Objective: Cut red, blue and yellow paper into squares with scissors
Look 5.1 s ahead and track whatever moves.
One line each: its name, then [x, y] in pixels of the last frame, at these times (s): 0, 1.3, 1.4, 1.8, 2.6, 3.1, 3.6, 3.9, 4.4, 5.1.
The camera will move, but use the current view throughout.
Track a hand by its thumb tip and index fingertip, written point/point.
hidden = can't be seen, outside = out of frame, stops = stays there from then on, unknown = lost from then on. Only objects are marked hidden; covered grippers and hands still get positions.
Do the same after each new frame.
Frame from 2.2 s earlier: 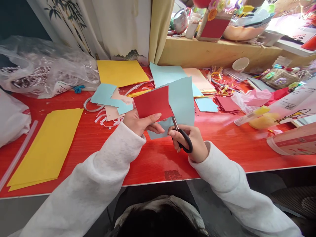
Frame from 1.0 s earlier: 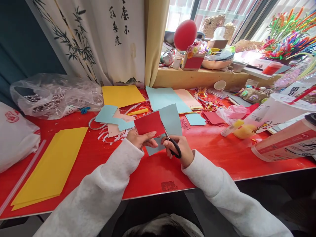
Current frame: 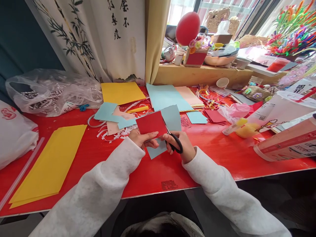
red paper square: [152, 125] [153, 127] [154, 128] [153, 127] [147, 121] [155, 127] [159, 124] [158, 122] [137, 107] [151, 118]
black-handled scissors: [172, 140] [173, 137] [174, 136] [173, 135] [170, 140] [162, 148] [169, 146] stops
light blue paper sheet: [171, 121] [172, 131] [172, 131] [171, 137] stops
light blue paper square: hidden hidden hidden hidden hidden hidden hidden hidden [202, 114] [207, 121]
left hand: [161, 133]/[159, 133] [162, 135]/[162, 134] [162, 136]/[162, 134] [161, 135]/[160, 133] [155, 129]/[151, 130] [159, 130]/[154, 134] [160, 129]/[155, 139] [154, 124]/[150, 139] [139, 111]/[140, 128] [150, 123]/[147, 121]
right hand: [161, 134]/[166, 145] [165, 131]/[167, 143] [165, 130]/[167, 143] [164, 130]/[172, 143] [160, 139]/[164, 135] [164, 137]/[164, 139] [169, 132]/[171, 128] [169, 130]/[175, 139] [211, 112]/[210, 111] [179, 119]/[176, 119]

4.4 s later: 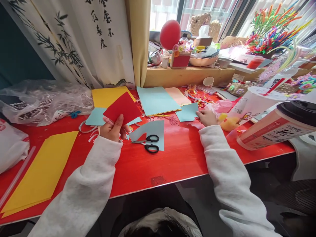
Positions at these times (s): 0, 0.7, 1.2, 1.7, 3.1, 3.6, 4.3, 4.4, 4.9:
red paper square: [122, 110] [136, 120] [131, 117] [141, 125] [147, 128] [147, 128] [143, 128] [143, 130] [143, 132]
light blue paper sheet: [152, 132] [152, 132] [162, 117] [158, 113] [143, 112] [139, 110] [137, 114] [136, 114] [131, 111]
left hand: [124, 114]/[127, 129] [135, 124]/[133, 122] [131, 122]/[128, 122] [142, 128]/[139, 131] [145, 129]/[142, 127] [142, 126]/[141, 127] [139, 123]/[137, 123] stops
right hand: [197, 109]/[196, 109] [165, 118]/[164, 119] [177, 104]/[170, 108] [180, 105]/[174, 110] [151, 122]/[152, 125] [151, 122]/[150, 126] [148, 128]/[147, 127] [147, 129]/[147, 129] [149, 126]/[148, 129]

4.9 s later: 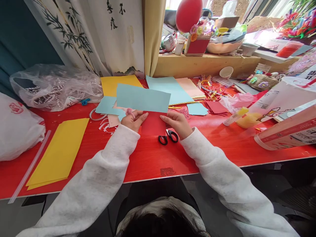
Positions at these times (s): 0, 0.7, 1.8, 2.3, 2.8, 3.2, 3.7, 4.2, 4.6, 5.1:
red paper square: [154, 122] [155, 124] [159, 116] [149, 110] [145, 110] [140, 108] [140, 108] [140, 107] [144, 109] [143, 110]
black-handled scissors: [167, 136] [167, 136] [167, 136] [167, 136] [167, 136] [167, 137] [169, 139] [170, 132] [169, 128] [168, 130]
light blue paper sheet: [144, 99] [145, 99] [158, 89] [158, 88] [155, 82] [148, 86] [151, 85] [148, 80] [154, 84] [156, 84]
left hand: [149, 113]/[147, 114] [150, 114]/[147, 114] [153, 115]/[149, 112] [155, 117]/[152, 115] [150, 112]/[146, 112] [146, 111]/[142, 111] [146, 111]/[143, 111] [145, 109]/[142, 111] [149, 112]/[146, 112] [148, 112]/[145, 114]
right hand: [161, 116]/[160, 120] [161, 117]/[157, 115] [167, 111]/[164, 112] [163, 108]/[162, 112] [160, 112]/[160, 115] [165, 141]/[171, 134] [172, 145]/[170, 138] [172, 136]/[160, 131] [169, 130]/[159, 126] [168, 132]/[160, 128]

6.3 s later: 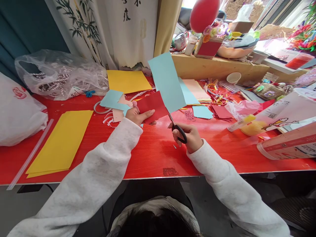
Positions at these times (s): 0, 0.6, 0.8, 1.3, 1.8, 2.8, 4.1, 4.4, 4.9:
red paper square: [152, 107] [156, 110] [156, 110] [157, 112] [158, 113] [160, 114] [159, 115] [161, 118] [162, 119]
black-handled scissors: [176, 129] [177, 129] [177, 129] [178, 128] [179, 128] [180, 127] stops
light blue paper sheet: [167, 82] [172, 87] [171, 88] [172, 92] [171, 96] [170, 97] [172, 107] [183, 116] [186, 116]
left hand: [158, 109]/[154, 111] [161, 113]/[158, 118] [161, 113]/[158, 118] [162, 115]/[159, 120] [164, 116]/[161, 119] [163, 118]/[162, 121] [162, 119]/[160, 121] [165, 122]/[162, 124] [165, 123]/[163, 126]
right hand: [172, 130]/[169, 129] [174, 128]/[169, 127] [173, 128]/[170, 128] [174, 127]/[169, 126] [175, 126]/[169, 126] [177, 124]/[179, 132] [180, 123]/[175, 127] [182, 122]/[175, 131] [181, 120]/[175, 130]

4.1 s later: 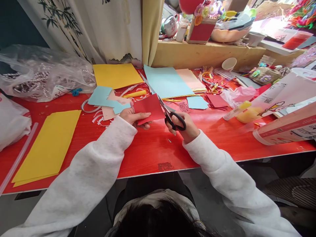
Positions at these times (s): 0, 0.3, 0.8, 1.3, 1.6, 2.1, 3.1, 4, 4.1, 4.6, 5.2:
red paper square: [149, 109] [151, 112] [152, 113] [152, 113] [152, 112] [146, 107] [150, 117] [142, 108] [142, 108] [128, 96] [129, 92]
black-handled scissors: [171, 117] [171, 118] [172, 118] [171, 118] [170, 118] [169, 121] [155, 142] stops
light blue paper sheet: [160, 99] [172, 108] [175, 108] [164, 97] [164, 97] [168, 108] [149, 132] [149, 132] [149, 132] [149, 132] [157, 92]
left hand: [153, 113]/[151, 116] [155, 117]/[153, 118] [156, 117]/[154, 121] [157, 116]/[154, 119] [157, 116]/[154, 118] [151, 112]/[146, 114] [153, 119]/[149, 118] [145, 109]/[137, 118] [144, 109]/[136, 118] [132, 97]/[125, 100] [133, 95]/[130, 96]
right hand: [170, 116]/[167, 121] [172, 115]/[167, 125] [171, 113]/[167, 124] [169, 113]/[168, 124] [168, 114]/[168, 124] [162, 123]/[162, 120] [160, 121]/[162, 123] [208, 101]/[207, 98] [208, 100]/[207, 99] [165, 116]/[171, 117] [163, 106]/[165, 109]

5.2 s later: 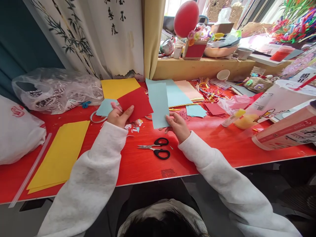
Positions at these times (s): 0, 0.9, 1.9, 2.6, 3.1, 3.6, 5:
red paper square: [135, 105] [154, 122] [154, 122] [167, 114] [169, 134] [169, 145] [190, 135]
light blue paper sheet: [159, 105] [152, 103] [147, 101] [147, 110] [157, 125] [157, 125] hidden
left hand: [139, 107]/[135, 108] [151, 117]/[144, 111] [149, 119]/[144, 115] [144, 116]/[143, 115] [150, 123]/[148, 117] [163, 137]/[162, 136] unknown
right hand: [165, 116]/[166, 118] [156, 125]/[155, 120] [159, 123]/[157, 122] [173, 114]/[171, 118] [176, 135]/[176, 139] [177, 138]/[175, 138] [195, 136]/[202, 130]

